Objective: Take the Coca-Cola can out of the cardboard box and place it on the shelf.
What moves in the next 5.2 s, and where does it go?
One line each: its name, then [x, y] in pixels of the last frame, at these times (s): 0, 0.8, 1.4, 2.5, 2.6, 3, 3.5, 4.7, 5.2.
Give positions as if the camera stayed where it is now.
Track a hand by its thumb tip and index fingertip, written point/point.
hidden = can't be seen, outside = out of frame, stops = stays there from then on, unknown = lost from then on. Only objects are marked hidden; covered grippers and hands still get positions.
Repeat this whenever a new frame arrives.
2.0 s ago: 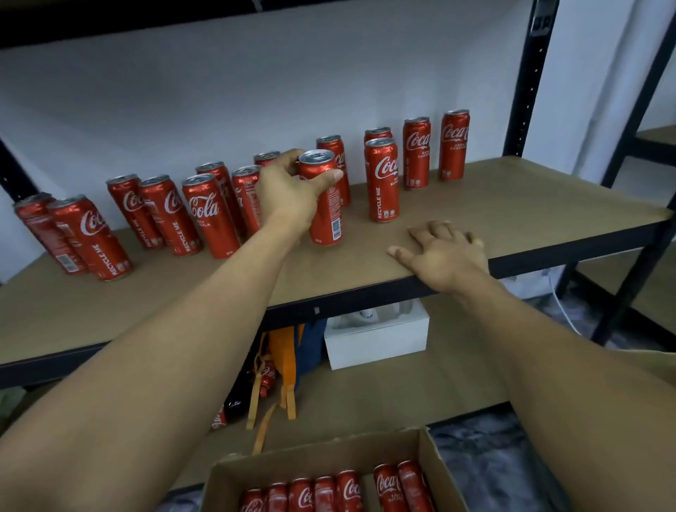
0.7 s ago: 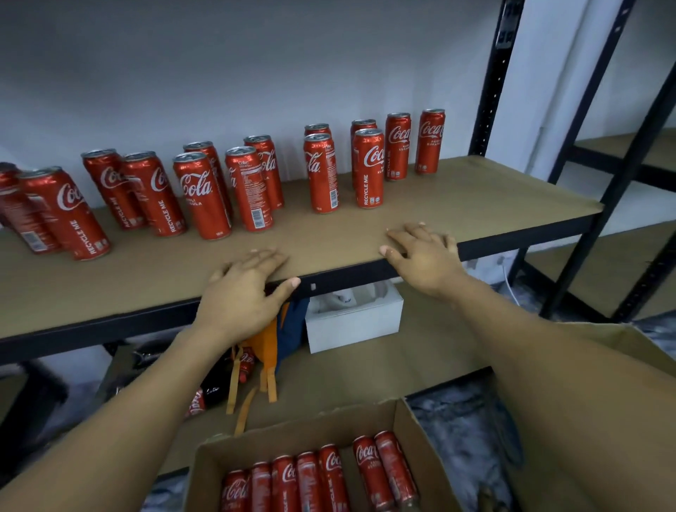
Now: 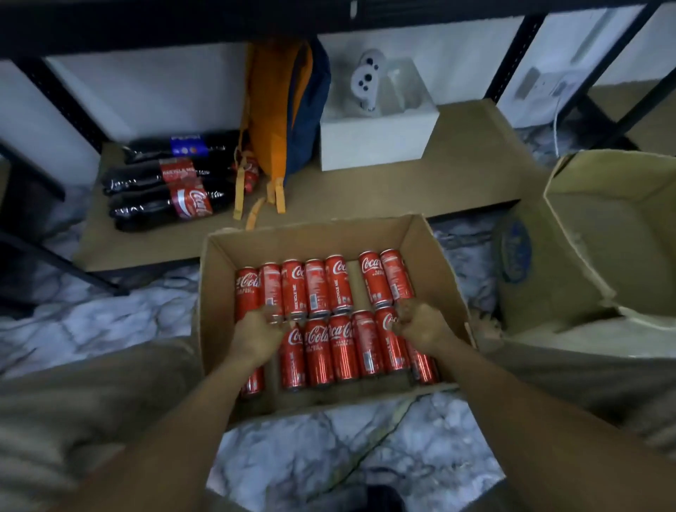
red Coca-Cola can: [293, 356] [287, 344] [301, 321] [253, 114] [261, 109] [306, 77] [326, 81] outside outside
red Coca-Cola can: [392, 338] [384, 340] [381, 315] outside outside outside outside stops
left hand: [294, 327]/[286, 314] [301, 353]/[282, 340] [316, 334]/[294, 303] [287, 154]/[212, 50] [292, 145]/[222, 50] [331, 128]/[277, 33] [355, 135]/[317, 27] outside outside
right hand: [387, 327]/[393, 321] [363, 335]/[388, 310] [370, 314]/[385, 281] outside outside outside outside outside outside

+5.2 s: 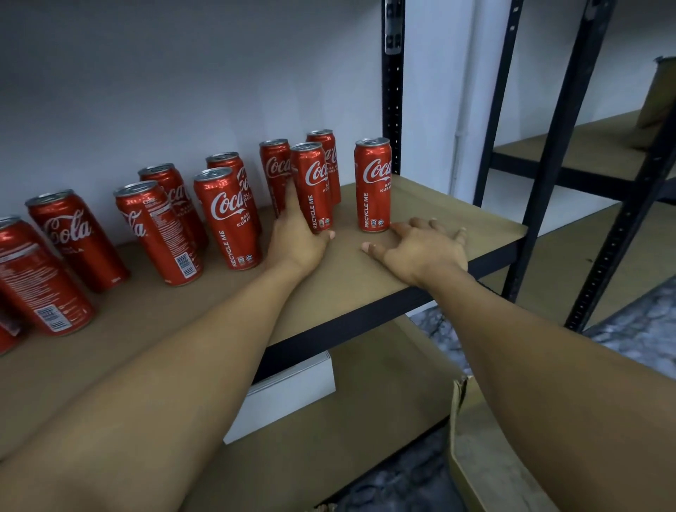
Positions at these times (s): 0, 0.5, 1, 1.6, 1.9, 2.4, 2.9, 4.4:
red Coca-Cola can: outside outside outside outside outside outside outside [328, 257]
left hand: [334, 232]/[291, 180] [239, 397]/[238, 329] outside outside outside outside outside outside
right hand: [366, 240]/[394, 227] [350, 330]/[371, 284] outside outside outside outside outside [262, 326]/[318, 238]

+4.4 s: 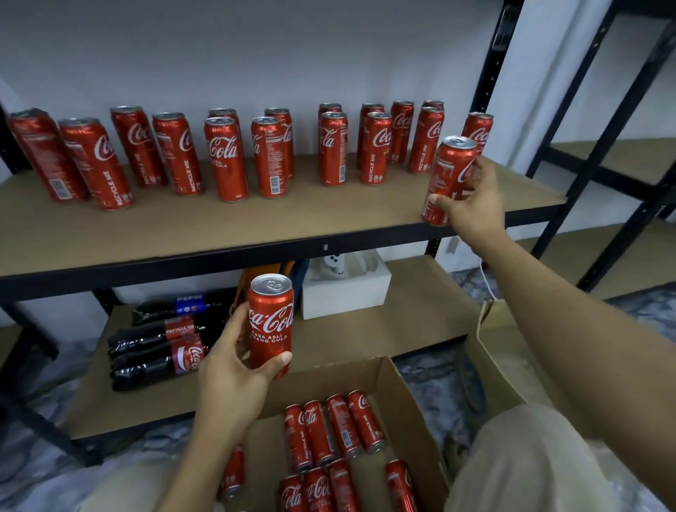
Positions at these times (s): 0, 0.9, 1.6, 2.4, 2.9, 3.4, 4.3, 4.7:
red Coca-Cola can: [271, 325] [313, 297] [395, 169] [387, 161] stops
red Coca-Cola can: [448, 182] [447, 160] [442, 165] stops
red Coca-Cola can: [273, 428] [273, 428] [273, 428] [273, 428] [273, 428] [273, 428] [251, 433] [259, 439]
left hand: [290, 356]/[247, 299] [327, 331]/[291, 279] [411, 192]/[380, 147] [402, 194]/[375, 154] [351, 275]/[341, 244] [262, 466]/[249, 461] [259, 473]/[235, 461] [269, 478]/[254, 455]
right hand: [431, 198]/[469, 159] [429, 181]/[458, 157] [442, 205]/[453, 193] [439, 205]/[451, 193] [413, 284]/[420, 254] [376, 437]/[387, 438] [356, 433]/[369, 416] [358, 449]/[361, 420]

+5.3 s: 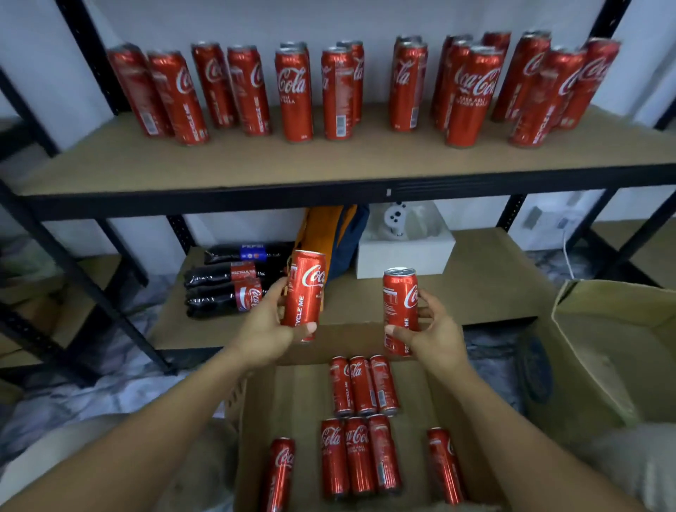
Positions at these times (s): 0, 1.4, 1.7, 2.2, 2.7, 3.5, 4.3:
red Coca-Cola can: [303, 295] [211, 245] [215, 235] [178, 124] [153, 115] stops
red Coca-Cola can: [400, 311] [273, 116] [268, 122] stops
red Coca-Cola can: [279, 475] hidden hidden hidden hidden hidden [282, 461]
left hand: [318, 330]/[296, 277] [223, 269]/[178, 217] [232, 255]/[182, 198] [200, 147]/[147, 96] [179, 140]/[126, 96] [222, 230]/[200, 199] [304, 472]/[286, 455]
right hand: [386, 329]/[412, 289] [254, 147]/[281, 104] [306, 156]/[327, 147] [306, 157]/[324, 146] [303, 157]/[322, 145] [317, 192]/[327, 167] [381, 400]/[391, 391]

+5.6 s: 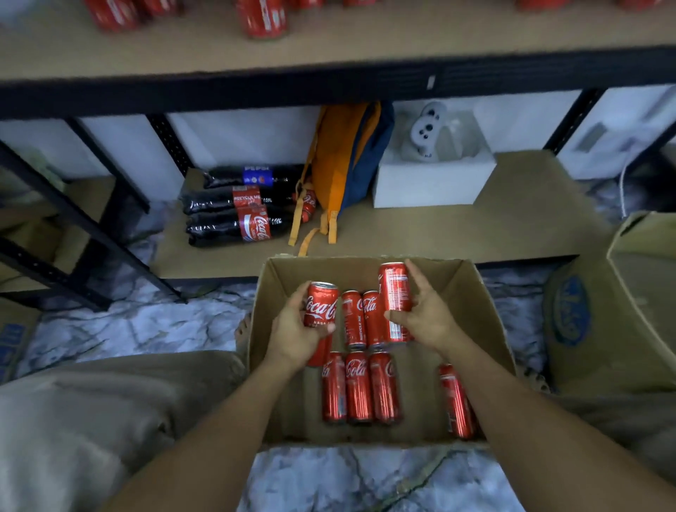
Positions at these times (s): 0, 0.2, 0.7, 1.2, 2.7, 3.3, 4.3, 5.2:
red Coca-Cola can: [319, 322] [324, 288] [323, 221] [304, 192] outside outside outside outside
red Coca-Cola can: [395, 302] [402, 287] [435, 194] outside outside stops
red Coca-Cola can: [456, 401] [456, 401] [456, 401] [456, 401] [456, 401] [456, 401] [456, 401] [439, 392]
left hand: [337, 327]/[308, 281] [343, 298]/[314, 240] [339, 225]/[291, 147] [312, 187]/[264, 105] outside outside [352, 298]/[338, 275] [345, 386]/[321, 359]
right hand: [385, 315]/[408, 260] [389, 302]/[414, 236] [420, 221]/[467, 138] outside [476, 38]/[494, 20] [475, 36]/[494, 22] [440, 327]/[449, 313] [432, 400]/[451, 356]

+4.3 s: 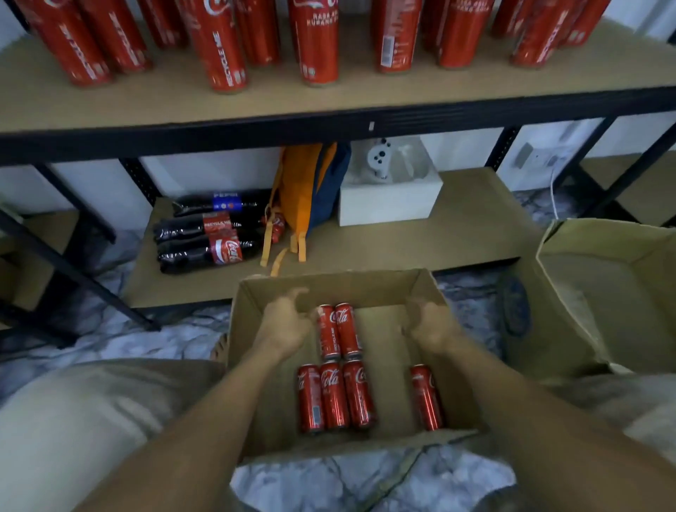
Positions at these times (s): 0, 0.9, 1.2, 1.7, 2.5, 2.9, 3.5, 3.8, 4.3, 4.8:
red Coca-Cola can: [309, 398] [307, 392] [308, 390] [315, 317] [232, 235] [243, 200] [200, 181] [155, 136] [108, 5] [130, 1]
red Coca-Cola can: [427, 397] [410, 390] [408, 388] [385, 336] [442, 127] [474, 1] [259, 16] stops
left hand: [321, 309]/[307, 289] [322, 394]/[298, 371] [322, 392]/[298, 365] [330, 323]/[310, 274] [275, 247]/[223, 163] [283, 215]/[232, 144] [246, 196]/[182, 134] [216, 160]/[137, 85] [152, 22]/outside [177, 70]/[120, 17]
right hand: [402, 329]/[410, 315] [404, 399]/[418, 356] [398, 398]/[410, 356] [376, 346]/[387, 295] [422, 157]/[484, 47] [441, 37]/outside [249, 53]/outside [248, 55]/outside [257, 67]/outside [254, 74]/[286, 8]

